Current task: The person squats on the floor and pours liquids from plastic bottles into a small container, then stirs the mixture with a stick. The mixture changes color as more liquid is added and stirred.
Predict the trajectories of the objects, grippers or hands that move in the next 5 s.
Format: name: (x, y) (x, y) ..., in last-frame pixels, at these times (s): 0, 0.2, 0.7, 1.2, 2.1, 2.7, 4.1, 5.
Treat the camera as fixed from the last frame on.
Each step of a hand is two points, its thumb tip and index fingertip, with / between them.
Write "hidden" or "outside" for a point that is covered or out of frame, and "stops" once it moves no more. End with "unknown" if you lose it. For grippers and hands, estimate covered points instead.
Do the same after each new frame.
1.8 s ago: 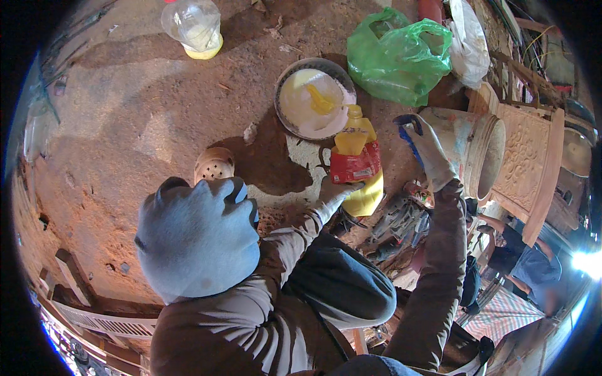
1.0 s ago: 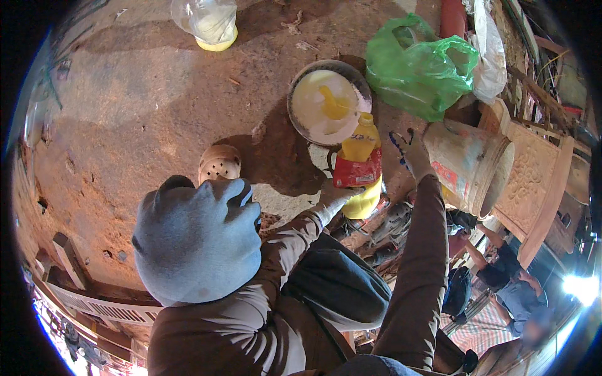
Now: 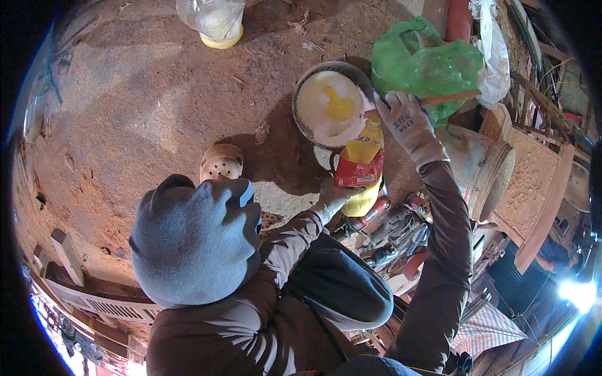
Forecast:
crumpled yellow bottle with red label: (361, 167) (363, 168) (343, 168) (334, 160) (369, 183) (389, 195) (375, 212) (293, 158)
wooden stirring stick: (425, 102) (430, 104) (367, 101) (384, 95) stops
left hand: (363, 192)/(354, 178) (361, 191)/(352, 177) (326, 175)/(321, 166) (293, 162)/(285, 134) (319, 174)/(316, 156) (339, 187)/(335, 158) (322, 175)/(323, 159) (269, 142)/(255, 121)
right hand: (390, 111)/(383, 97) (397, 109)/(391, 96) (364, 101)/(361, 80) (342, 135)/(355, 118) (408, 193)/(427, 167) (404, 193)/(407, 180) (379, 194)/(381, 187) (346, 116)/(327, 129)

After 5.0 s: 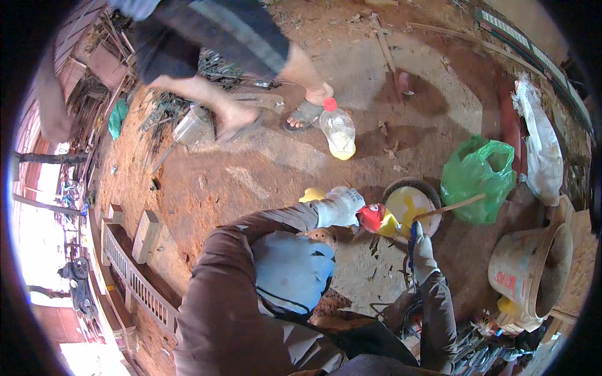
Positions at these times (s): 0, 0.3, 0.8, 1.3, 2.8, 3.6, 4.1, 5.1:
crumpled yellow bottle with red label: (367, 215) (337, 193) (345, 165) (348, 170) stops
round metal mixing bowl: (411, 209) (411, 209) (411, 209) (413, 215) (464, 257) (459, 256) (461, 260) (454, 236)
wooden stirring stick: (447, 208) (446, 204) (454, 220) (411, 253) (456, 301) (475, 284) (459, 295) (465, 309)
whitish bottle cap: hidden (385, 182) (388, 151) stops
left hand: (359, 227)/(353, 210) (332, 202)/(327, 187) (368, 203)/(371, 175) (381, 215)/(385, 214) (438, 243)/(443, 232) (429, 236)/(435, 230) (432, 239)/(440, 232) (423, 214)/(431, 211)
right hand: (419, 222)/(406, 234) (427, 206)/(426, 211) (441, 215)/(441, 215) (406, 236)/(408, 225) (453, 284)/(456, 278) (467, 269)/(469, 262) (455, 277)/(458, 269) (456, 290)/(459, 284)

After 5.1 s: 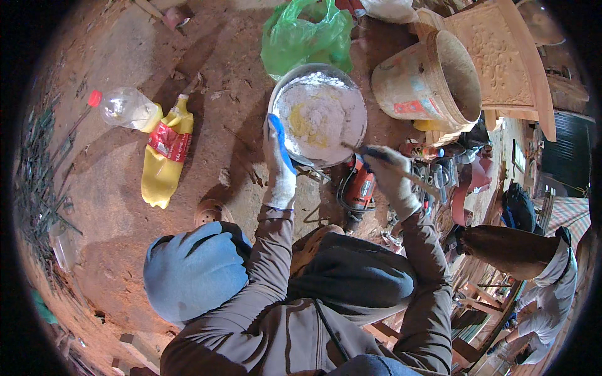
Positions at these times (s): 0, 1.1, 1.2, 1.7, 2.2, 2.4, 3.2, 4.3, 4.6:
round metal mixing bowl: (318, 116) (337, 123) (334, 125) (338, 126) (336, 124) (336, 126) (335, 128) (300, 127) (288, 130)
wooden stirring stick: (390, 167) (378, 139) (388, 120) (383, 136) (369, 195) (390, 162) (388, 161) (342, 124) (324, 126)
left hand: (268, 120)/(277, 107) (288, 124)/(303, 114) (288, 126)/(294, 114) (292, 129)/(293, 116) (288, 126)/(303, 112) (289, 132)/(292, 114) (288, 134)/(289, 121) (263, 135)/(271, 126) (257, 146)/(254, 136)
right hand: (366, 158)/(364, 150) (343, 137)/(340, 124) (358, 116)/(356, 104) (368, 129)/(364, 120) (350, 172)/(345, 168) (369, 149)/(368, 139) (367, 156)/(366, 149) (325, 127)/(324, 123) (301, 133)/(301, 125)

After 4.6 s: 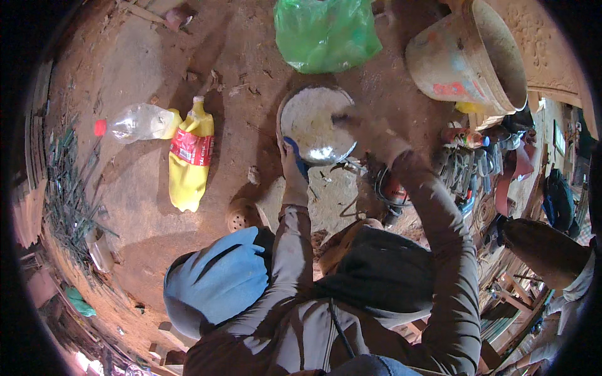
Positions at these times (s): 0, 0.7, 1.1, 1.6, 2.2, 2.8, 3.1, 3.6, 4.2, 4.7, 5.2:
clear bottle with pale yellow bottom: (142, 124) (142, 124) (142, 124) (182, 79) (292, 153) (250, 139) (239, 139) (238, 138) (235, 138) (250, 137) (288, 145)
wooden stirring stick: (356, 120) (363, 131) (356, 167) stops
red bottle cap: (101, 128) (101, 128) (101, 128) (194, 44) (405, 209) (450, 199) (449, 192) (448, 187) (432, 179) (425, 175) (389, 180)
left hand: (287, 141)/(285, 129) (238, 127)/(216, 146) (157, 113)/(107, 129) (201, 88)/(165, 56) (284, 164)/(300, 103) (241, 151)/(258, 105) (236, 143)/(254, 105) (234, 140)/(256, 103) (233, 134)/(254, 100) (237, 134)/(260, 97) (269, 147)/(289, 106)
right hand: (333, 125)/(332, 116) (350, 139)/(339, 124) (391, 129)/(380, 106) (344, 113)/(349, 88) (335, 147)/(350, 121) (386, 131)/(381, 106) (381, 129)/(378, 105) (380, 129)/(383, 105) (372, 132)/(374, 110) (364, 133)/(367, 112) (339, 143)/(335, 119)

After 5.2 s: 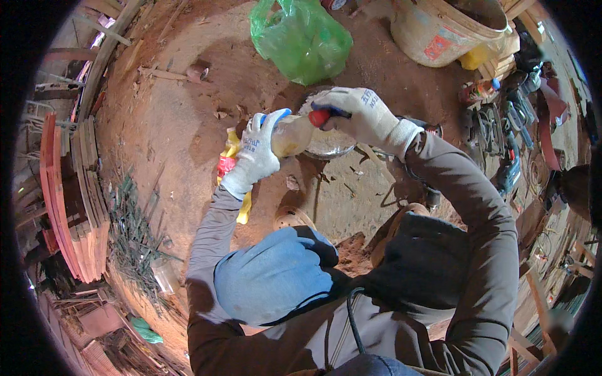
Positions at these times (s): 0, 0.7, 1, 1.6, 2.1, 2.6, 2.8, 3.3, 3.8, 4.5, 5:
clear bottle with pale yellow bottom: (282, 138) (277, 134) (282, 131) (229, 85) stops
small bottle of dark liquid with colorful label: (478, 93) (478, 93) (478, 93) (478, 93) (474, 85) (366, 101) (341, 146) (321, 160) (316, 151) (315, 146) (316, 141)
red bottle cap: (319, 118) (320, 120) (324, 121) (198, 66) (195, 74) stops
blue bottle cap: (496, 85) (496, 85) (496, 85) (496, 85) (493, 77) (392, 83) (368, 131) (339, 149) (335, 143) (335, 137) (338, 131)
left hand: (284, 151)/(285, 113) (275, 145)/(285, 109) (279, 142)/(292, 108) (237, 84)/(205, 76) (238, 99)/(196, 103) (383, 129)/(371, 77) (358, 168)/(370, 134) (343, 185)/(350, 154) (326, 162)/(337, 141) (321, 156)/(324, 134) (319, 156)/(323, 129)
right hand: (329, 127)/(316, 108) (318, 133)/(317, 118) (309, 138)/(323, 123) (438, 67)/(451, 65) (482, 74)/(493, 77) (374, 97)/(387, 83) (352, 147)/(361, 127) (332, 149)/(351, 141) (346, 156)/(332, 148) (345, 156)/(330, 144) (342, 154)/(338, 136)

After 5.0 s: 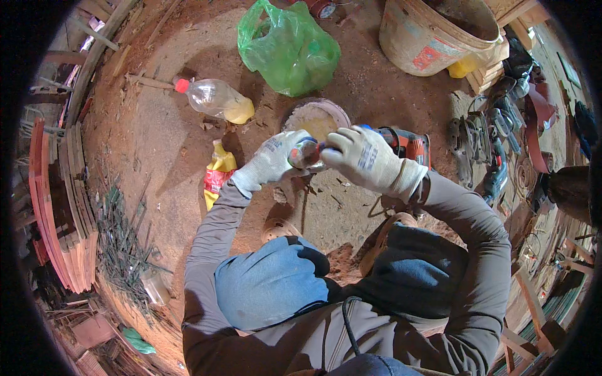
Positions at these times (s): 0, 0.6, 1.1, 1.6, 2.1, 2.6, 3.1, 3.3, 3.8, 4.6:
small bottle of dark liquid with colorful label: (305, 155) (290, 148) (258, 147) (253, 146) (254, 144) (264, 142) (298, 151) (296, 164) (283, 160) (267, 140)
blue bottle cap: (327, 149) (329, 138) (362, 119) (365, 119) (364, 123) (356, 125) (317, 144) (308, 159) (323, 151) (314, 131)
left hand: (307, 171)/(312, 144) (301, 154)/(302, 135) (269, 151)/(271, 129) (263, 147)/(267, 127) (260, 148)/(268, 128) (272, 145)/(275, 125) (302, 158)/(308, 132) (298, 166)/(311, 144) (306, 165)/(311, 140) (301, 144)/(306, 121)
right hand: (331, 170)/(327, 152) (336, 152)/(324, 146) (359, 130)/(351, 103) (358, 130)/(352, 105) (358, 132)/(351, 109) (353, 135)/(344, 113) (331, 154)/(316, 140) (329, 167)/(318, 158) (329, 149)/(335, 142) (321, 126)/(327, 138)

